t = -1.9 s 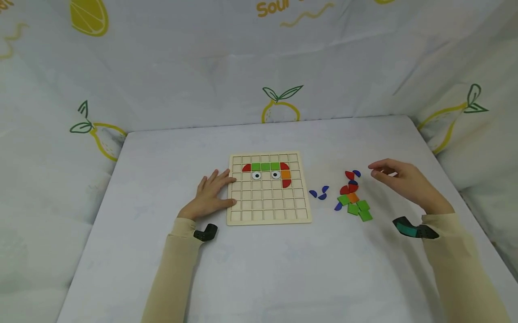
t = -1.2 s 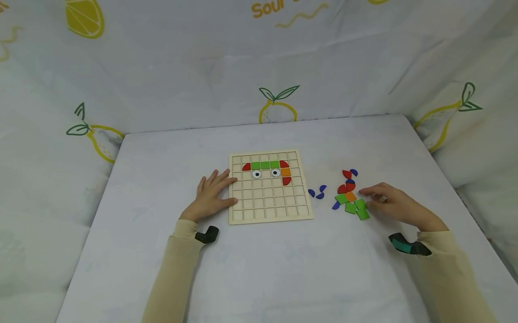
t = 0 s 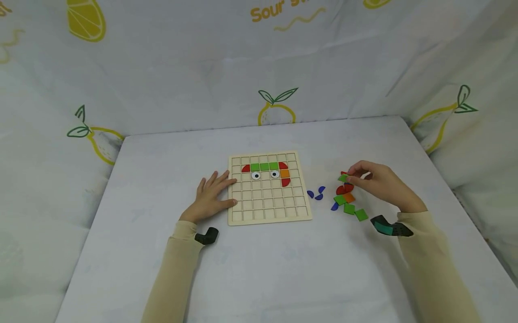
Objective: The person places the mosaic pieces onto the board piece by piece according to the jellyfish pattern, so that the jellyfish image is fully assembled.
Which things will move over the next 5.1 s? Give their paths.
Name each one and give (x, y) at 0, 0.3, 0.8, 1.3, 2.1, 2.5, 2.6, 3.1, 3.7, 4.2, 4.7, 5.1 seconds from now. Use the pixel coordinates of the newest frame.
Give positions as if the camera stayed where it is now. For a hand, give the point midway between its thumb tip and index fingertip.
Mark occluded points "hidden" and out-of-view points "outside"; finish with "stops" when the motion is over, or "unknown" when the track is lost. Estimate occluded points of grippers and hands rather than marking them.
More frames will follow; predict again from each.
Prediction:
green square tile: (343, 178) (322, 167) (301, 158) (285, 163) (277, 173) (276, 180) stops
right hand: (354, 179) (334, 167) (311, 158) (295, 162) (286, 171) (283, 176) (283, 177) (282, 181) (280, 180) (295, 173) (324, 177) (339, 183)

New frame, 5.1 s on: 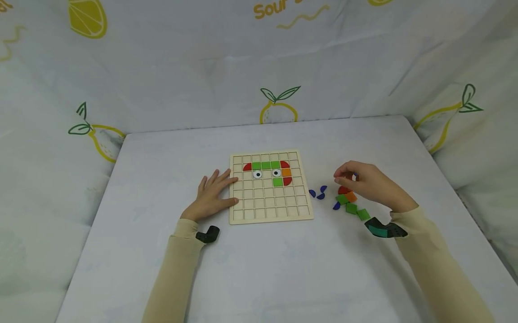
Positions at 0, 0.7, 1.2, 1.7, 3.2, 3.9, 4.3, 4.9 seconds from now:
green square tile: (363, 214) (363, 214) (363, 214) (358, 210) (284, 169) (269, 176) (267, 180) (268, 181)
right hand: (342, 182) (351, 200) (361, 214) (359, 213) (285, 173) (270, 180) (268, 184) (268, 184)

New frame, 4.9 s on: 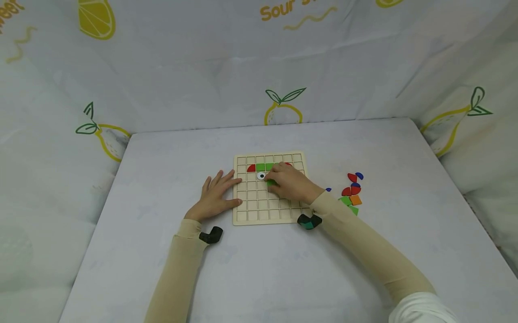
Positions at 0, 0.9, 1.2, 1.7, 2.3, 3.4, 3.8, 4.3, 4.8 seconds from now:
green square tile: (346, 201) (346, 201) (346, 201) (346, 201) (346, 201) (343, 198) (330, 184) (292, 166) (272, 167)
right hand: (272, 186) (293, 178) (306, 179) (323, 179) (345, 183) (349, 200) (340, 186) (301, 167) (278, 168)

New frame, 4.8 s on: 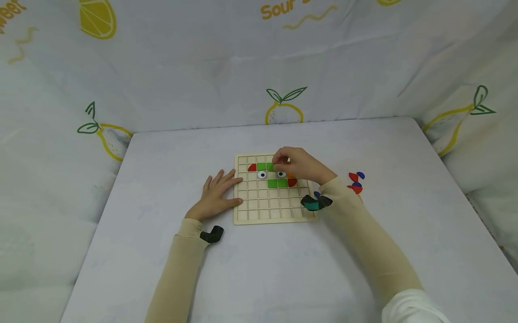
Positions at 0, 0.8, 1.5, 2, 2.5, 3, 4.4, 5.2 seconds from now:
green square tile: (273, 166) (263, 181) stops
right hand: (279, 167) (266, 181) (265, 182) (269, 178) (296, 177) (324, 178) (353, 192) (355, 190)

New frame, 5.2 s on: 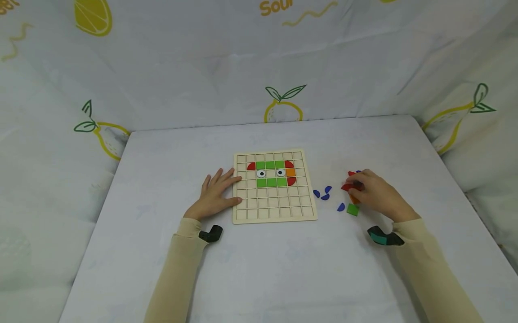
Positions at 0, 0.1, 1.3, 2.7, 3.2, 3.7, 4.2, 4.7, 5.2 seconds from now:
orange square tile: (355, 199) (355, 198) (334, 176) (253, 165) (251, 173) stops
right hand: (354, 188) (359, 190) (340, 179) (258, 168) (254, 174) (254, 175) (256, 175) (284, 160) (335, 165)

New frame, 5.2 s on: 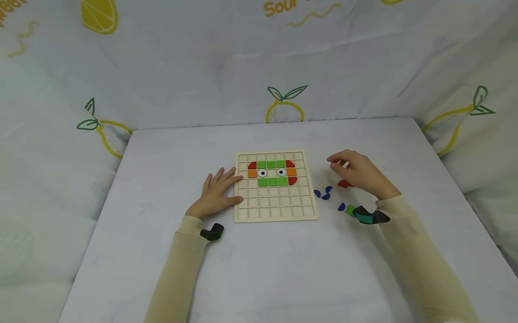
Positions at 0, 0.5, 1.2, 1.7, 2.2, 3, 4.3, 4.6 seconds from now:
red quarter-circle tile: (343, 184) (344, 183) (334, 171) (287, 164) (256, 176) (252, 183) stops
right hand: (336, 165) (352, 184) (340, 174) (292, 166) (262, 179) (257, 183) (308, 163) (339, 156)

